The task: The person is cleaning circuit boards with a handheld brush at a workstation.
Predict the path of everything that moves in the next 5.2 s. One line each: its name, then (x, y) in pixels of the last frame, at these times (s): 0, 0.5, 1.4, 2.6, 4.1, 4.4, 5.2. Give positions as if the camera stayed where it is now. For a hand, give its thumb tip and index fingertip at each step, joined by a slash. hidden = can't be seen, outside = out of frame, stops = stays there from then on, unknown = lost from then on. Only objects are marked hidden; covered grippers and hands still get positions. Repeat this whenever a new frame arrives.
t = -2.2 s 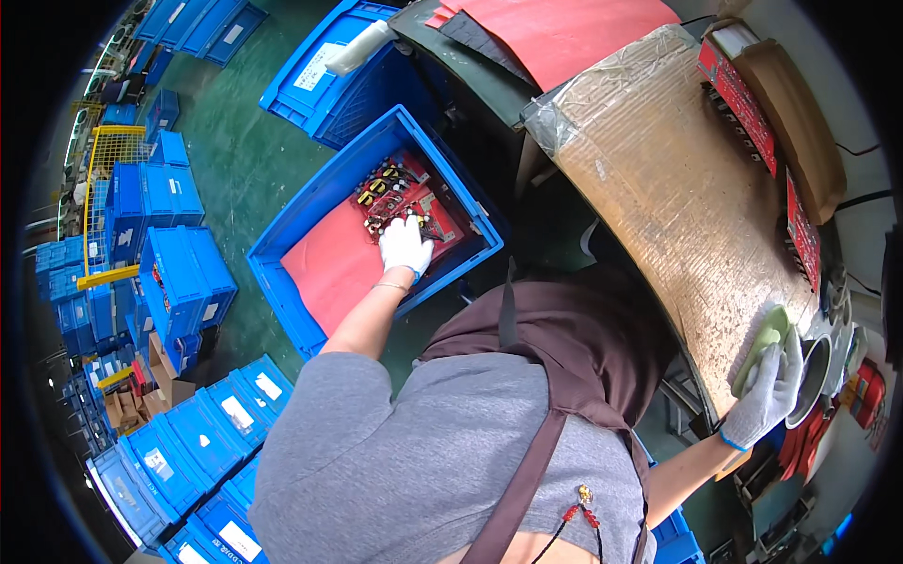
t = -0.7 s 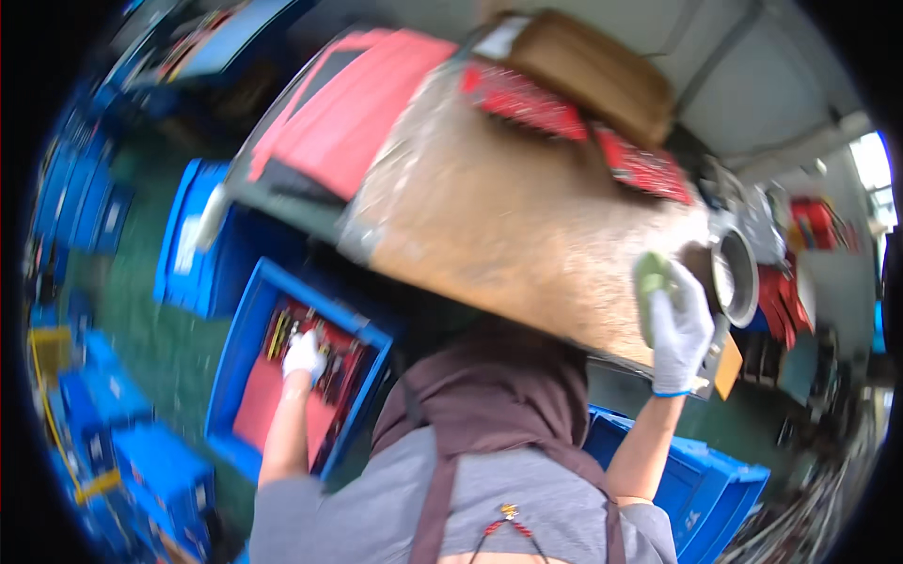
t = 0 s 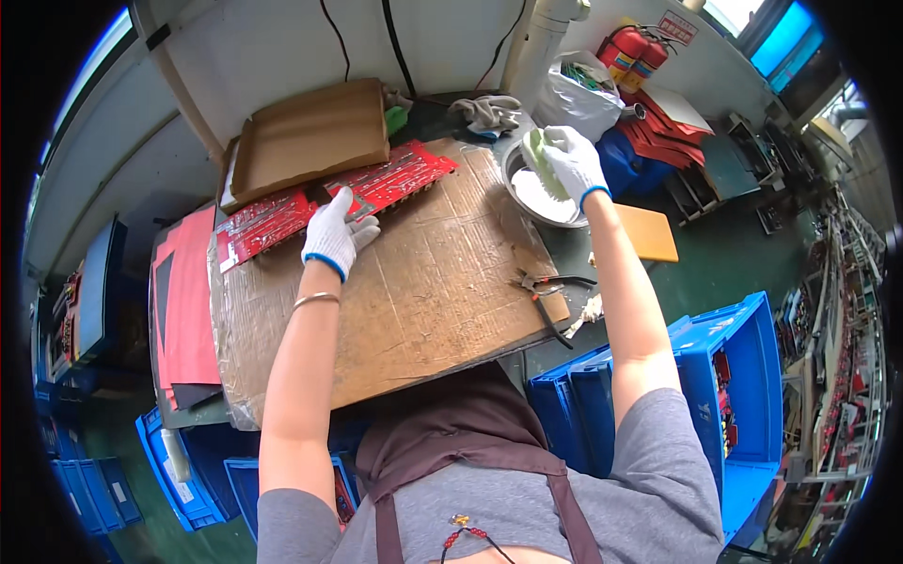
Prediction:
green scrub brush: (542, 162) (543, 189) (423, 261) (338, 313) (400, 305) (468, 272) (412, 337)
red circuit board: (392, 178) (405, 246) (386, 290) (380, 301) (375, 300) (383, 299) (391, 302)
left hand: (342, 190)/(349, 201) (335, 251)/(339, 244) (357, 328)/(361, 309) (366, 343)/(356, 307) (296, 336)/(352, 303) (294, 338)/(351, 303) (294, 347)/(353, 308)
right hand: (542, 148)/(545, 134) (533, 173)/(538, 164) (403, 266)/(391, 258) (341, 299)/(328, 288) (396, 311)/(381, 305) (450, 275)/(435, 270) (427, 345)/(408, 337)

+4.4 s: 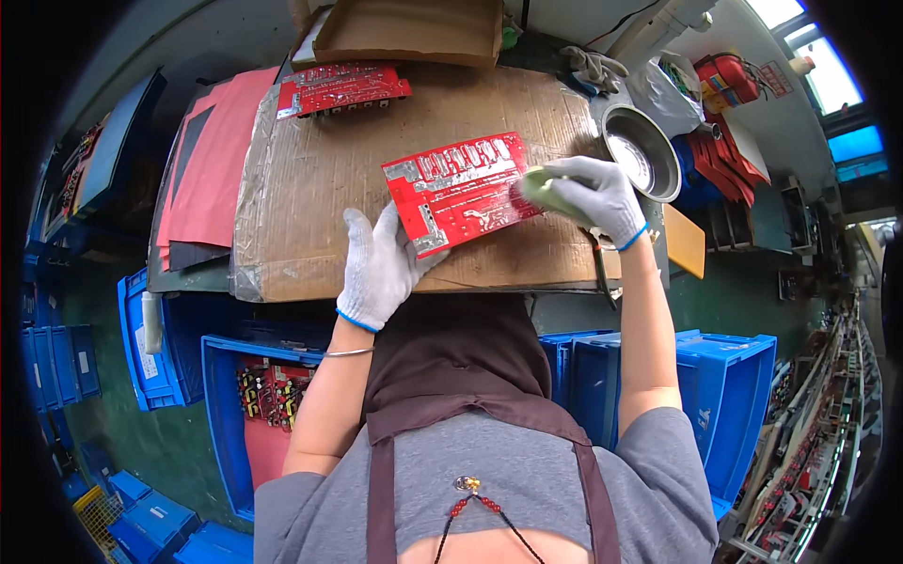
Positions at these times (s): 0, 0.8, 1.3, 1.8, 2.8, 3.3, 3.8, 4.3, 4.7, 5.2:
green scrub brush: (556, 196) (481, 240) (513, 214) (540, 209) (553, 206) (473, 231) (408, 240) (445, 251) (582, 228) (427, 261)
left hand: (342, 205)/(414, 189) (342, 213)/(415, 195) (354, 221)/(414, 199) (360, 225)/(417, 199) (343, 216)/(412, 193) (347, 215)/(411, 195) (337, 227)/(399, 209) (339, 216)/(395, 195) (351, 223)/(399, 195) (338, 212)/(402, 194)
right hand: (537, 192)/(523, 182) (491, 254)/(478, 238) (512, 226)/(502, 204) (526, 215)/(514, 196) (551, 207)/(553, 175) (483, 245)/(480, 211) (431, 245)/(423, 209) (463, 256)/(459, 224) (592, 222)/(598, 193) (454, 264)/(447, 231)

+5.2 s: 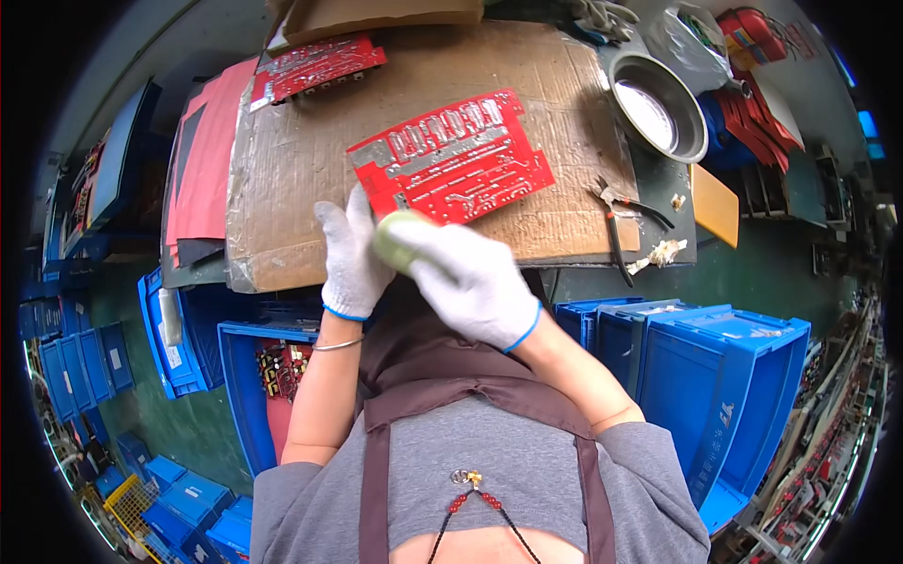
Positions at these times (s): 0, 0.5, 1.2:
green scrub brush: (405, 243) (400, 141) (458, 177)
left hand: (311, 198)/(386, 168) (324, 221)/(391, 169) (387, 206)/(391, 179)
right hand: (437, 244)/(425, 207) (419, 135)/(405, 103) (465, 169)/(460, 130)

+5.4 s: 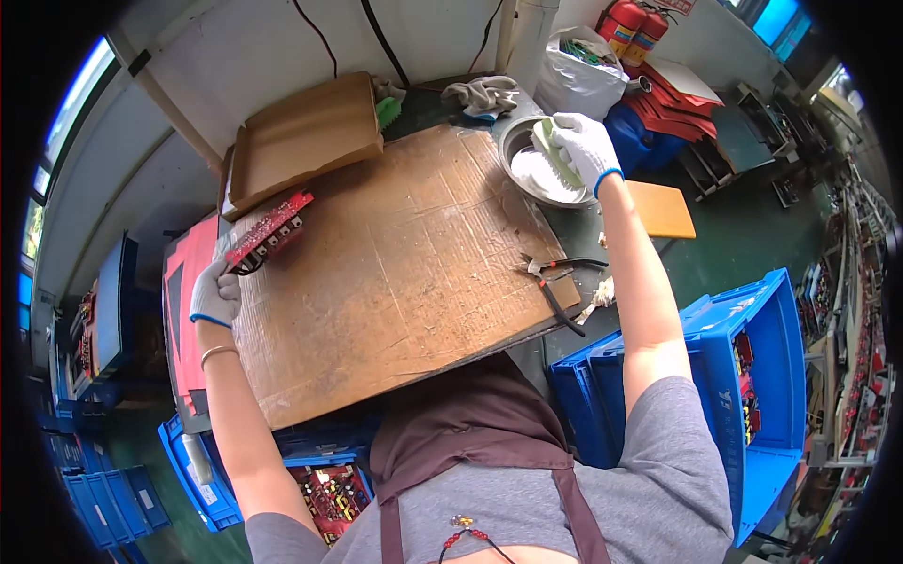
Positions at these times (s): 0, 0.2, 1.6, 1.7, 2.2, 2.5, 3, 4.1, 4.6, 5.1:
green scrub brush: (556, 155) (554, 169) (361, 324) (350, 326) (426, 269) (311, 323) (343, 269) (421, 253) (383, 312) (362, 368)
red circuit board: (268, 233) (306, 249) (366, 284) (367, 284) (368, 286) (374, 290) (378, 286) stops
left hand: (217, 257)/(219, 261) (240, 274)/(237, 282) (287, 339)/(342, 301) (286, 342)/(343, 301) (312, 336)/(345, 307) (358, 342)/(345, 312) (364, 339)/(353, 310) (355, 337)/(349, 309) (350, 343)/(342, 312) (318, 343)/(342, 311)
right hand: (547, 136)/(544, 122) (543, 150)/(539, 147) (354, 321)/(341, 308) (350, 319)/(337, 309) (406, 273)/(392, 266) (315, 309)/(302, 298) (330, 263)/(320, 255) (397, 251)/(387, 243) (383, 307)/(372, 298) (374, 368)/(357, 355)

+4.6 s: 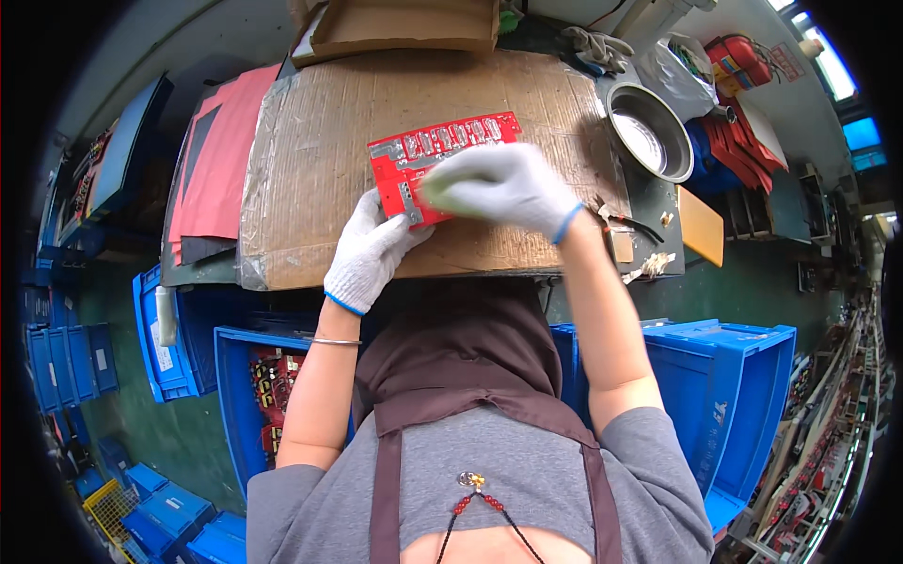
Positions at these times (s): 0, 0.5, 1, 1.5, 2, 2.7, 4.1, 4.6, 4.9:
green scrub brush: (454, 195) (408, 246) (411, 194) (488, 171) (522, 161) (489, 176) (504, 180) stops
left hand: (398, 219)/(395, 187) (366, 206)/(399, 185) (360, 199)/(402, 187) (404, 226)/(403, 203) (403, 228)/(403, 202) (402, 226)/(400, 199) (409, 229)/(406, 206) stops
right hand: (458, 189)/(446, 177) (423, 250)/(407, 231) (417, 194)/(403, 181) (475, 171)/(460, 157) (511, 163)/(497, 147) (480, 190)/(473, 166) (473, 226)/(439, 192) stops

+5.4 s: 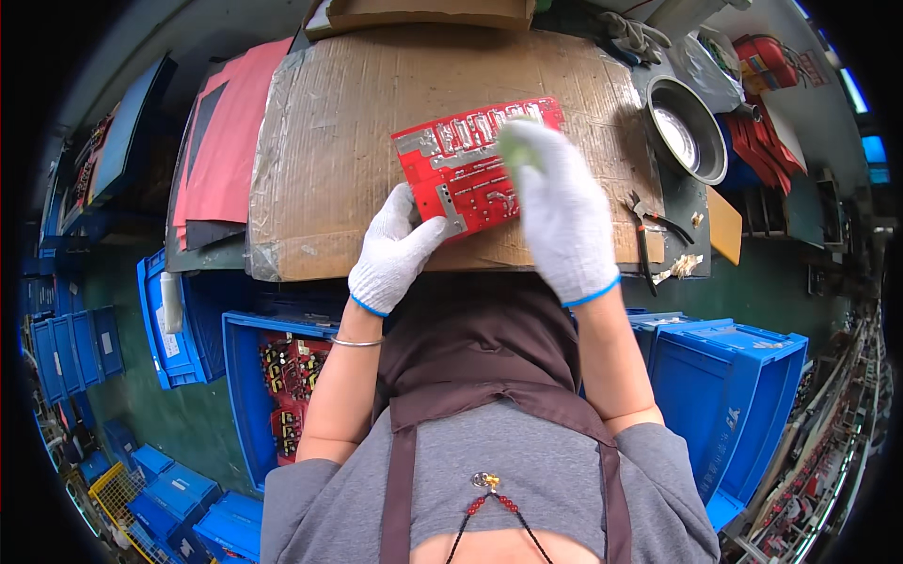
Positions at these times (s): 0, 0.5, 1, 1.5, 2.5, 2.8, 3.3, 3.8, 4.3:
green scrub brush: (519, 152) (572, 124) (572, 103) (491, 121) (471, 216) (574, 174) (632, 174) (602, 150) (586, 146)
left hand: (439, 221)/(436, 191) (433, 222)/(428, 181) (431, 222)/(429, 180) (422, 223)/(419, 184) (411, 204)/(417, 174) stops
right hand: (522, 175)/(507, 137) (575, 125)/(565, 101) (574, 99)/(562, 78) (490, 126)/(478, 107) (485, 233)/(464, 221) (571, 185)/(554, 172) (634, 188)/(617, 170) (595, 193)/(553, 181) (584, 189)/(543, 184)

